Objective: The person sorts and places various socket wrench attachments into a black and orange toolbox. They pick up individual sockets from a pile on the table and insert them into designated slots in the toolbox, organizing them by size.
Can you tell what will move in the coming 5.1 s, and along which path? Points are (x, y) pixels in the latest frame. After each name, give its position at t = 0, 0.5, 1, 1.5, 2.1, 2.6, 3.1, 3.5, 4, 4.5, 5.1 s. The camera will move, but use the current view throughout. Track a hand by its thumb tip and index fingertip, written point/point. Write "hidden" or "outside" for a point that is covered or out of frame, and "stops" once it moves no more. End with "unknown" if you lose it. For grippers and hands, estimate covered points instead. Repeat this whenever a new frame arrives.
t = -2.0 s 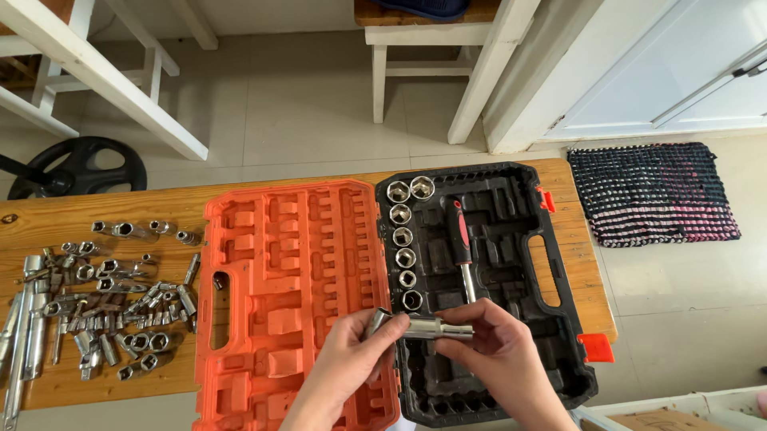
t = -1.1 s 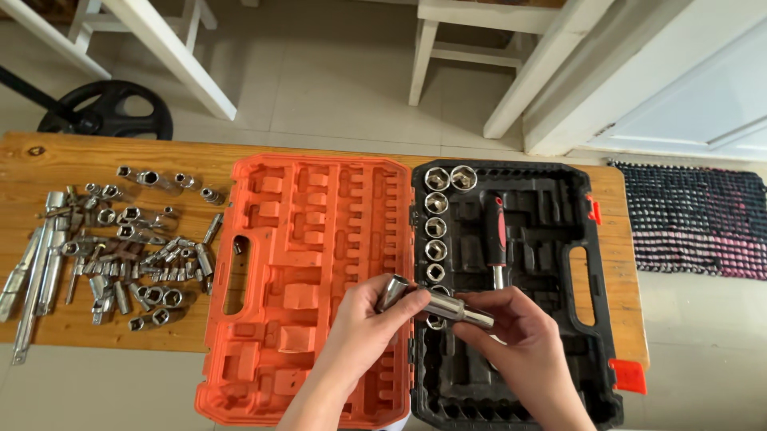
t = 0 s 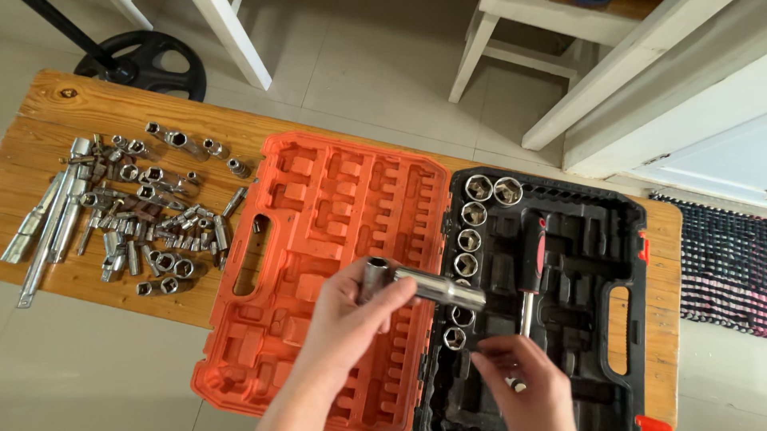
chrome deep socket: (440, 290) (411, 285) (363, 308) (368, 315) (370, 340) (374, 358) (373, 366) (391, 376) (467, 422) (461, 423) outside
chrome deep socket: (375, 287) (347, 295) (308, 318) (313, 318) (315, 341) (319, 356) (320, 367) (331, 367) (444, 425) (424, 416) (376, 381)
left hand: (408, 282)/(403, 289) (375, 279)/(375, 287) (329, 293)/(329, 303) (337, 299)/(336, 310) (339, 320)/(336, 333) (341, 335)/(340, 346) (342, 345)/(340, 354) (357, 360)/(355, 372) outside/(443, 413) outside/(444, 396) (391, 367)/(402, 370)
right hand: (477, 355)/(485, 345) (462, 358)/(467, 348) (456, 395)/(447, 364) (467, 400)/(458, 366) (488, 398)/(486, 356) (505, 409)/(498, 393) outside/(445, 430) (507, 415)/(501, 390) outside/(462, 383) outside/(463, 400) outside/(454, 403)

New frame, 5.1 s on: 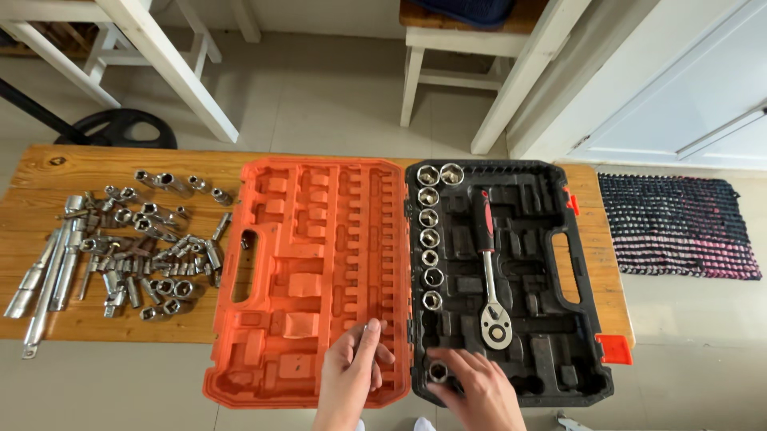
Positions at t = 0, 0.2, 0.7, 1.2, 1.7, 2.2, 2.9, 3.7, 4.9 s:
chrome deep socket: (439, 371) (470, 351) (449, 365) (437, 366) (441, 364) (435, 361) (434, 362) hidden (435, 367)
chrome deep socket: (363, 339) hidden hidden hidden (341, 347) (368, 362) (368, 361) (413, 335) (432, 324)
left hand: (372, 322)/(385, 329) (366, 320)/(381, 325) (354, 321)/(366, 330) (351, 325)/(366, 331) (350, 324)/(362, 333) (361, 325)/(379, 335) (363, 324)/(379, 330) (393, 315)/(409, 311) (394, 320)/(399, 290)
right hand: (432, 386)/(433, 349) (456, 357)/(460, 340) (445, 375)/(448, 349) (427, 377)/(433, 355) (432, 373)/(440, 349) (425, 392)/(432, 345) (428, 376)/(433, 357) (421, 369)/(418, 332) (455, 354)/(466, 312)

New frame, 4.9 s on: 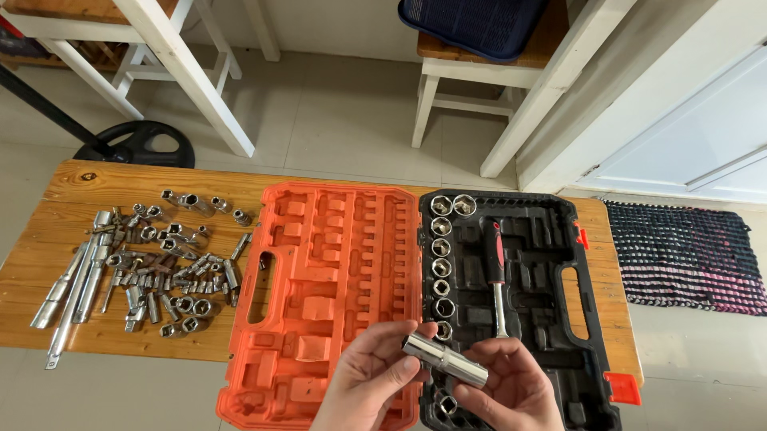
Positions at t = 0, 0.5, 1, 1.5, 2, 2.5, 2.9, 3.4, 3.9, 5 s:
chrome deep socket: (446, 360) (446, 363) (446, 366) (463, 379) (455, 372) (453, 365) (458, 365) (458, 330) (448, 331) (503, 407)
left hand: (410, 357)/(414, 326) (413, 358)/(416, 335) (413, 364)/(414, 337) (441, 405)/(422, 391) (431, 395)/(415, 393) (421, 342)/(412, 301) (426, 343)/(417, 304) (443, 327)/(425, 301) (453, 335)/(431, 307) (403, 399)/(404, 376)
right hand: (468, 391)/(479, 349) (463, 393)/(483, 374) (469, 391)/(495, 357) (489, 381)/(507, 359) (493, 380)/(488, 339) (479, 407)/(505, 350) (483, 408)/(510, 355) (481, 359)/(484, 317) (471, 365)/(466, 323) (482, 410)/(491, 380)

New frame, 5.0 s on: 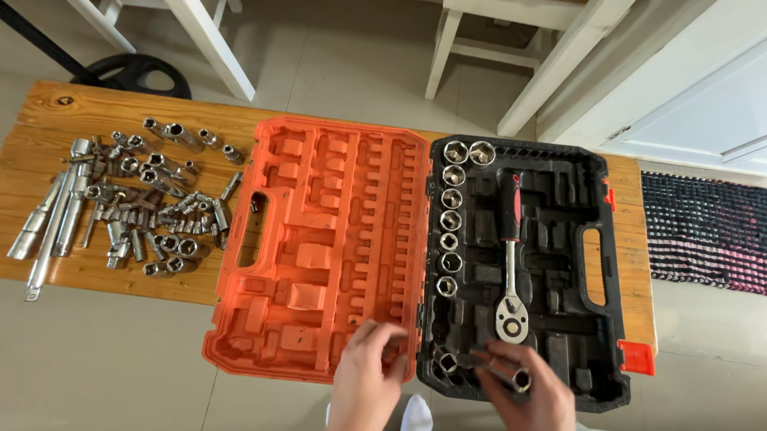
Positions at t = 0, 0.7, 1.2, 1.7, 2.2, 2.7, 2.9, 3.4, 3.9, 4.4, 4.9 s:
chrome deep socket: (506, 372) (467, 403) (430, 418) (431, 422) (438, 426) (474, 385) (471, 385) (466, 388) (457, 388) (474, 385) (474, 374)
left hand: (401, 357)/(403, 333) (406, 372)/(399, 365) (424, 356)/(407, 357) (427, 358)/(410, 357) (430, 375)/(407, 360) (425, 380)/(406, 357) (424, 379)/(406, 359) (439, 384)/(428, 342) (438, 364)/(430, 350) (413, 378)/(400, 367) (291, 331)/(287, 324)
right hand: (483, 374)/(495, 345) (460, 400)/(457, 386) (433, 430)/(431, 426) outside/(437, 429) outside/(442, 430) (463, 388)/(477, 369) (461, 387)/(474, 367) (453, 398)/(468, 371) (444, 399)/(458, 373) (468, 386)/(466, 364) (458, 329)/(458, 315)

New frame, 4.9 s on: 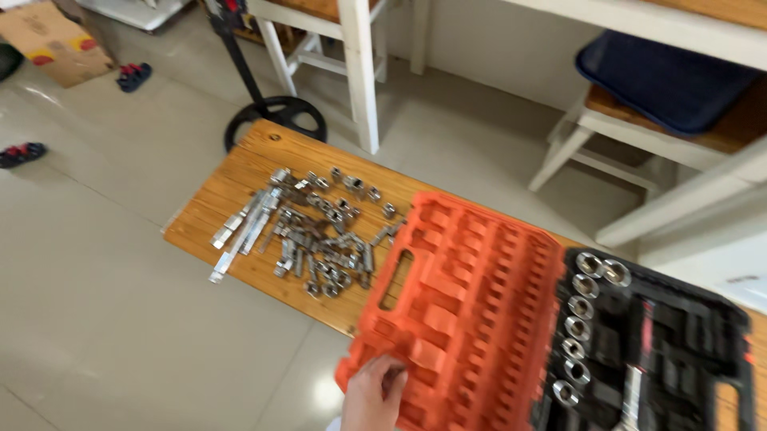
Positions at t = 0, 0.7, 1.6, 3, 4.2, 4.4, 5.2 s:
left hand: (404, 373)/(400, 365) (382, 327)/(381, 320) outside outside/(551, 427) outside/(529, 427) outside/(498, 415) (321, 278)/(322, 263)
right hand: (549, 428)/(550, 413) outside outside outside outside outside (370, 272)/(368, 256)

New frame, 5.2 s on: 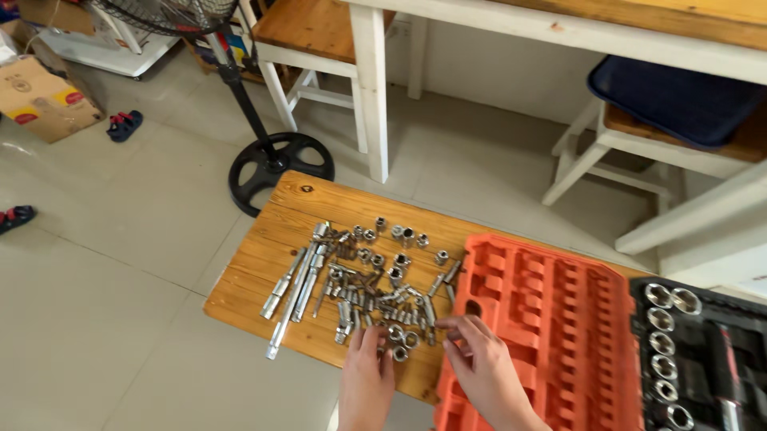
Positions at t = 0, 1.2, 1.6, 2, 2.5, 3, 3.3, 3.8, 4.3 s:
wide chrome deep socket: (400, 263) (434, 292) (526, 376) outside outside outside outside outside outside
slim chrome deep socket: (394, 278) (376, 293) (475, 352) (563, 396) (675, 423) outside outside outside outside
left hand: (388, 352)/(386, 335) (377, 289)/(379, 289) (506, 366)/(503, 349) outside/(577, 412) outside/(688, 430) outside outside outside outside
right hand: (448, 344)/(441, 325) (456, 292)/(456, 272) (559, 370)/(546, 338) outside/(649, 403) outside outside outside outside outside

